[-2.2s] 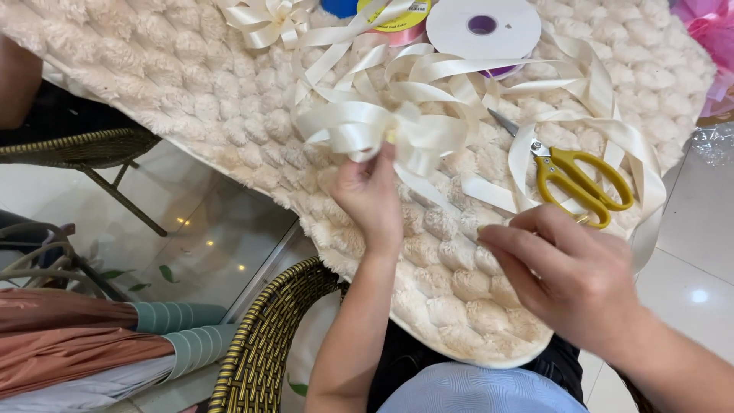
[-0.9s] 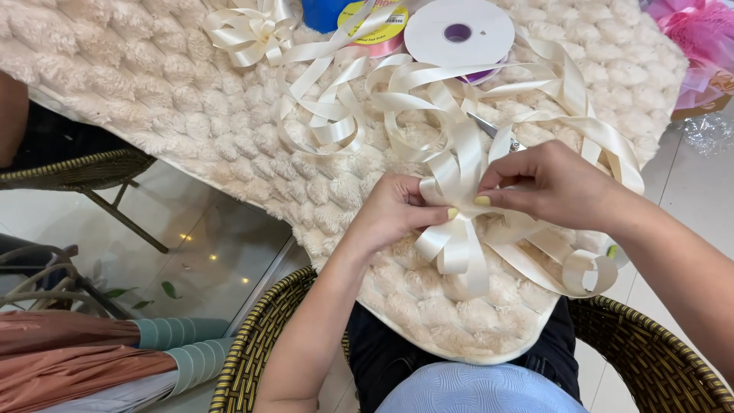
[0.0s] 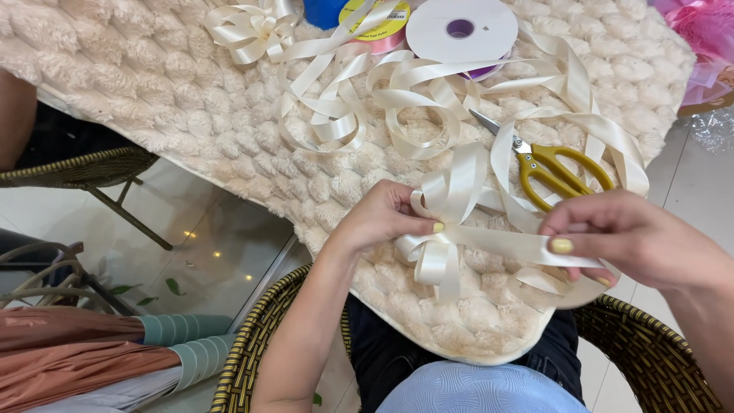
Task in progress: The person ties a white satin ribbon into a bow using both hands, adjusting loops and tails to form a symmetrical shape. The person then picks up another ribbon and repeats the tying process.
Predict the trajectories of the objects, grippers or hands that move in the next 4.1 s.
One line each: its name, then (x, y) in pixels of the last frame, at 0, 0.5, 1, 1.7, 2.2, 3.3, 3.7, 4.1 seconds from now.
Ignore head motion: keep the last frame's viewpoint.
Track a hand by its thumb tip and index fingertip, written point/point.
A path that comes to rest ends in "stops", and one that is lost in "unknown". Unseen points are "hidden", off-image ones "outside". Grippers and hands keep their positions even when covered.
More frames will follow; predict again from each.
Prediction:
white satin ribbon bow: (445, 228) (479, 241) (468, 241) (446, 228) (295, 126) (423, 180) (410, 176) (447, 214)
left hand: (438, 231)/(443, 215) (478, 242)/(480, 219) (468, 243)/(473, 230) (446, 232)/(451, 214) (272, 131)/(279, 123) (422, 183)/(427, 164) (414, 177)/(408, 162) (442, 209)/(446, 199)
right hand: (558, 246)/(546, 261) (500, 239)/(502, 228) (482, 242)/(500, 224) (536, 211)/(527, 192) (576, 170)/(562, 162) (469, 157)/(468, 169) (486, 189)/(473, 193) (495, 233)/(479, 219)

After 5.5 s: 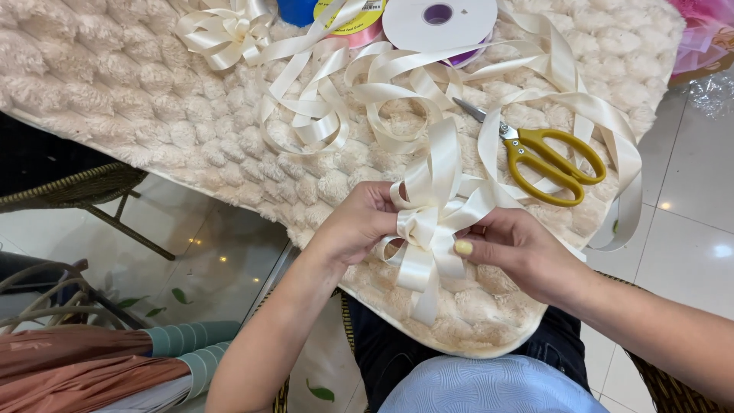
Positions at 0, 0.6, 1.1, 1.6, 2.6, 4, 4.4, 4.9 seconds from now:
white satin ribbon bow: (427, 227) (428, 235) (430, 225) (430, 209) (434, 220) (421, 220) (411, 217) (382, 191)
left hand: (425, 229)/(426, 208) (434, 237)/(432, 214) (437, 226)/(433, 204) (424, 213)/(420, 203) (431, 225)/(424, 211) (418, 222)/(412, 201) (401, 223)/(416, 182) (370, 194)/(375, 160)
right hand: (454, 249)/(438, 232) (436, 236)/(430, 220) (436, 223)/(432, 201) (434, 204)/(439, 198) (439, 218)/(442, 210) (460, 227)/(449, 209) (465, 236)/(418, 176) (431, 261)/(405, 235)

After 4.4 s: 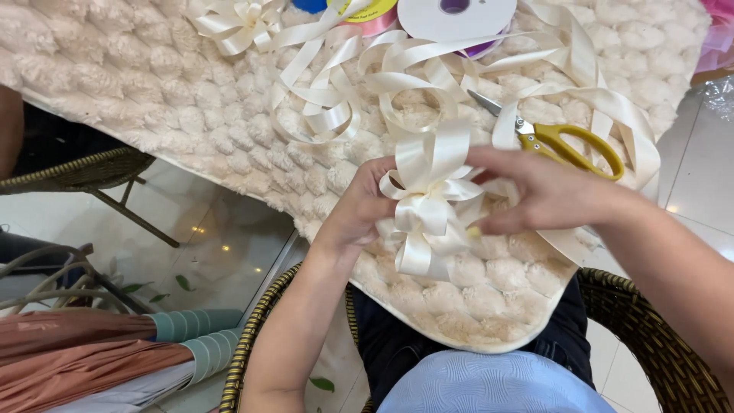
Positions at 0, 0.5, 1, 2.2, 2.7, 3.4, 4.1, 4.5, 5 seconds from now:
white satin ribbon bow: (425, 206) (395, 180) (417, 181) (387, 148) (411, 172) (470, 179) (481, 183) (465, 185) (503, 213)
white satin ribbon strip: (505, 124) (505, 124) (505, 124) (592, 83) (495, 142) (527, 142) (529, 140) (517, 144) (489, 162)
left hand: (416, 212)/(432, 172) (384, 182)/(389, 148) (406, 185)/(396, 176) (379, 146)/(385, 115) (399, 172)/(401, 154) (473, 186)/(458, 175) (481, 194)/(465, 188) (465, 204)/(448, 196) (481, 232)/(474, 220)
right hand: (479, 228)/(434, 166) (444, 252)/(417, 225) (502, 181)/(521, 195) (592, 47)/(591, 41) (516, 138)/(502, 134) (494, 188)/(488, 183) (489, 204)/(500, 179) (475, 223)/(479, 213) (487, 145)/(483, 151)

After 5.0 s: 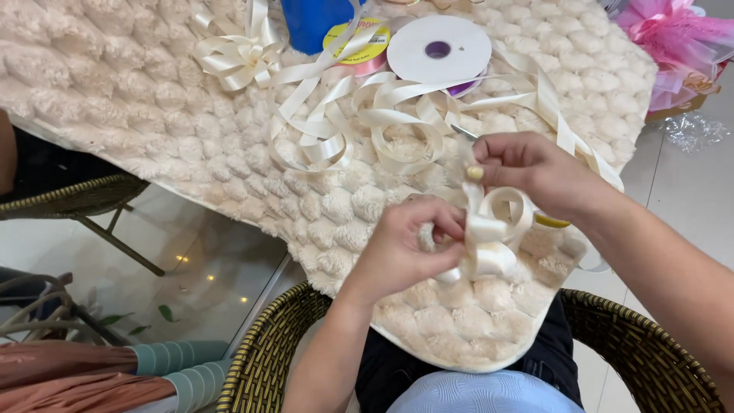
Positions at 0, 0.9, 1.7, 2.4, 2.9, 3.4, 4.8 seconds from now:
white satin ribbon bow: (487, 235) (454, 233) (454, 243) (464, 248) (470, 263) (432, 272) (450, 242)
white satin ribbon strip: (474, 189) hidden hidden (490, 187) (471, 189) stops
left hand: (468, 252)/(462, 241) (436, 234)/(433, 223) (439, 239)/(434, 225) (448, 242)/(445, 216) (429, 242)/(467, 246) (417, 260)/(439, 258) (433, 248)/(459, 238)
right hand: (471, 173)/(468, 179) (513, 212)/(475, 198) (496, 204)/(446, 202) (501, 212)/(488, 203) (469, 167)/(474, 181) (490, 156)/(486, 176) (481, 204)/(455, 156)

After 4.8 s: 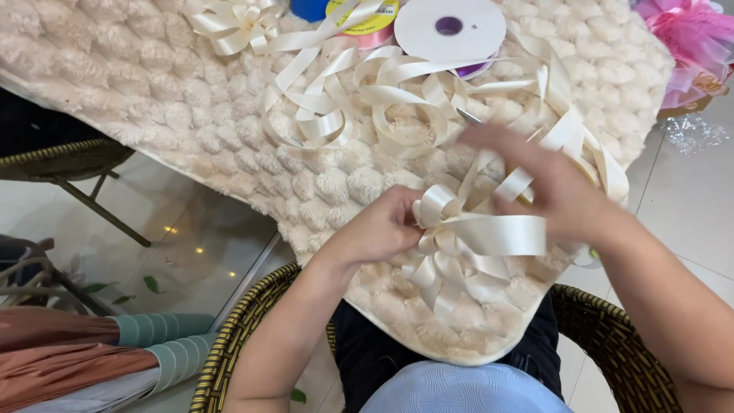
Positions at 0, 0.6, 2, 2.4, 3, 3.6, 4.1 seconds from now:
white satin ribbon bow: (450, 232) (444, 233) (462, 213) (411, 173) (385, 166) (443, 176) (425, 172)
white satin ribbon strip: (476, 178) (491, 217) (511, 179) (452, 200) (449, 225) (461, 221) (466, 221)
left hand: (432, 237)/(459, 228) (426, 232)/(471, 218) (452, 202)/(442, 202) (433, 189)/(433, 195) (410, 165)/(429, 134) (469, 191)/(464, 156) (439, 184)/(446, 183)
right hand: (487, 194)/(462, 141) (472, 225)/(464, 224) (477, 226)/(488, 231) (467, 225)/(463, 215) (519, 309)/(506, 295) (458, 214)/(467, 212) (475, 236)/(461, 227)

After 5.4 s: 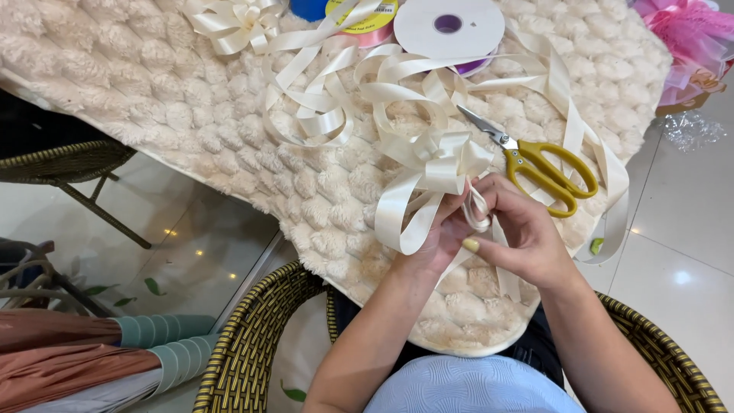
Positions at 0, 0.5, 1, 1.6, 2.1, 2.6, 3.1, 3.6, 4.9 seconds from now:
white satin ribbon bow: (440, 168) (399, 147) (407, 147) (452, 182) (441, 189) (468, 193) (425, 143) (423, 159) (416, 163)
white satin ribbon strip: (477, 210) (452, 225) (473, 190) (486, 201) (476, 280) (472, 288) (464, 246) (467, 256) (443, 222)
left hand: (461, 186)/(472, 184) (418, 149)/(444, 144) (434, 166)/(438, 166) (472, 197)/(478, 204) (459, 209)/(441, 224) (467, 204)/(451, 226) (437, 170)/(433, 172) (449, 171)/(442, 193) (429, 189)/(444, 185)
right hand: (460, 244)/(474, 226) (480, 251)/(458, 243) (509, 199)/(501, 204) (527, 118)/(541, 146) (515, 112)/(514, 141) (506, 109)/(499, 134) (522, 106)/(514, 152) (468, 58)/(467, 87) (466, 214)/(463, 234)

